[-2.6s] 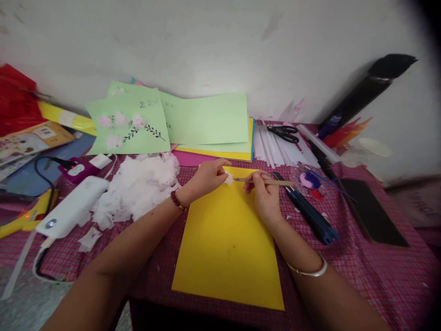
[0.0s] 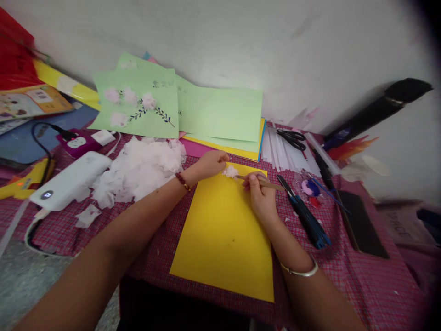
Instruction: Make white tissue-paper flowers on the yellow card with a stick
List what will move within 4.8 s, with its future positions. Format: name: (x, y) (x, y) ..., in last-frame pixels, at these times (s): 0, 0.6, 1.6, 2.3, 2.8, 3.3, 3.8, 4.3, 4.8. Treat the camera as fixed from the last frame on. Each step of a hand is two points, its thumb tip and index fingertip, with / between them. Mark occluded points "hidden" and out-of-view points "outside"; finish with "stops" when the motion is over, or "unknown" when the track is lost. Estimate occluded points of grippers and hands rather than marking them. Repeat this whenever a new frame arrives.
thin wooden stick with pointed tip: (260, 183) (252, 186) (264, 184) (261, 179) (268, 180) (257, 182) (252, 182) (267, 183) (261, 186)
small white tissue-paper square: hidden hidden (211, 166) (219, 172) (230, 177) (231, 178) hidden hidden hidden
left hand: (223, 163)/(228, 163) (218, 118)/(219, 126) (209, 168)/(211, 166) (220, 172)/(223, 168) (229, 173)/(230, 174) (232, 173)/(232, 175) (220, 158)/(217, 164) (217, 145)/(217, 148) (229, 183)/(224, 187)
right hand: (253, 175)/(247, 181) (245, 179)/(238, 183) (256, 176)/(248, 182) (253, 171)/(247, 177) (261, 171)/(254, 176) (249, 174)/(245, 183) (244, 177)/(241, 182) (265, 172)/(256, 179) (255, 179)/(246, 182)

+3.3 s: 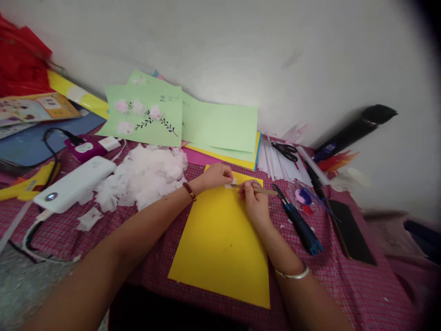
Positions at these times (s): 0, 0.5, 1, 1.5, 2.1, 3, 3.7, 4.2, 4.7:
thin wooden stick with pointed tip: (254, 189) (249, 189) (263, 190) (258, 192) (237, 197) outside (294, 260) (358, 314) (357, 295)
left hand: (231, 181)/(230, 182) (220, 166)/(217, 171) (217, 154)/(217, 157) (229, 189)/(223, 193) (205, 196)/(191, 196) (206, 320)/(175, 306) (231, 220)/(228, 225) (222, 209)/(216, 217) (274, 236)/(264, 239)
right hand: (247, 181)/(243, 189) (242, 184)/(239, 189) (261, 180)/(253, 186) (253, 186)/(244, 189) (235, 190)/(225, 193) outside (283, 250)/(265, 243) (343, 292)/(324, 283) (350, 284)/(332, 275)

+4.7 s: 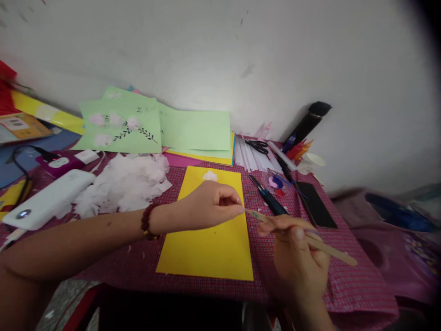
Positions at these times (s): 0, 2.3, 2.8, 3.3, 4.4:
thin wooden stick with pointed tip: (296, 234) hidden hidden (223, 220) (233, 214)
left hand: (240, 208)/(235, 214) (96, 219)/(93, 217) (50, 243)/(73, 227) (118, 200)/(115, 205) (166, 198)/(163, 200)

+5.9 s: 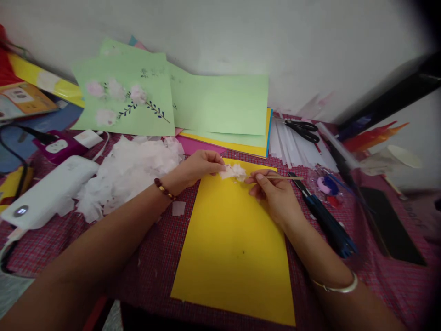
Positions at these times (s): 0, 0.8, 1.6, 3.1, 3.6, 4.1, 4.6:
thin wooden stick with pointed tip: (271, 177) (277, 178) (268, 186) (276, 193) (269, 190) (271, 190) (268, 195)
small white tissue-paper square: (227, 172) (236, 178) (236, 174) hidden hidden hidden hidden
small white tissue-paper square: (178, 209) (178, 209) (178, 209) (197, 187) (226, 174) (235, 177) (235, 173)
left hand: (226, 171)/(224, 170) (234, 174)/(230, 172) (234, 170)/(232, 171) (196, 190)/(190, 190) (225, 173)/(226, 174) (229, 176)/(237, 171) (228, 174)/(235, 170)
right hand: (255, 174)/(252, 176) (263, 172)/(259, 173) (253, 181)/(250, 186) (260, 188)/(256, 191) (255, 182)/(250, 186) (258, 181)/(253, 184) (253, 186)/(247, 193)

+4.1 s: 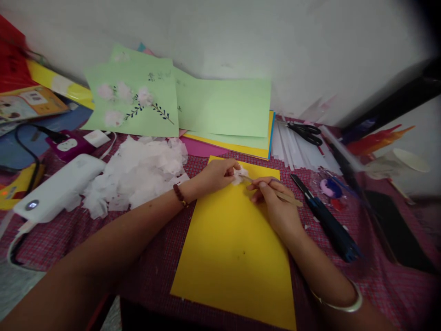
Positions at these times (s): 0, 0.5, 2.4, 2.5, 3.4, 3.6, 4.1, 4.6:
thin wooden stick with pointed tip: (272, 190) (269, 195) (288, 202) (287, 196) (277, 188) stops
small white tissue-paper square: hidden hidden hidden hidden (229, 166) (230, 177) stops
left hand: (231, 177)/(239, 172) (230, 175)/(237, 171) (153, 190)/(155, 192) (183, 180)/(183, 182) (228, 166)/(228, 164) (228, 177)/(229, 177) (229, 177)/(229, 177) (226, 179)/(227, 180)
right hand: (260, 182)/(255, 185) (255, 186)/(249, 193) (269, 187)/(269, 196) (279, 181)/(270, 193) (267, 174)/(259, 185) (265, 173)/(258, 184) (269, 177)/(263, 191) (266, 174)/(260, 187)

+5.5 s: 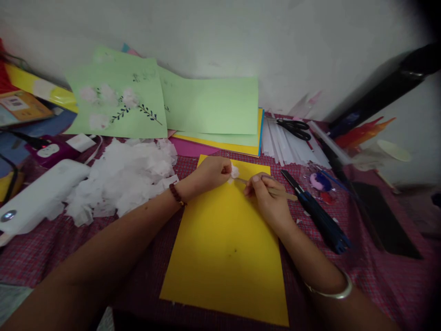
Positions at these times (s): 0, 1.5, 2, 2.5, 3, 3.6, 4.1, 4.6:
thin wooden stick with pointed tip: (266, 189) (275, 197) (275, 191) (275, 186) (270, 189) (262, 185) (259, 189) (259, 185)
small white tissue-paper square: hidden hidden hidden (209, 143) (205, 151) (209, 154) (214, 168) (213, 165)
left hand: (226, 175)/(227, 178) (132, 227)/(146, 213) (131, 203)/(135, 206) (211, 144)/(204, 144) (206, 151)/(200, 149) (209, 155)/(206, 152) (209, 169)/(212, 163) (211, 167)/(211, 163)
right hand: (253, 176)/(248, 192) (256, 186)/(258, 195) unknown

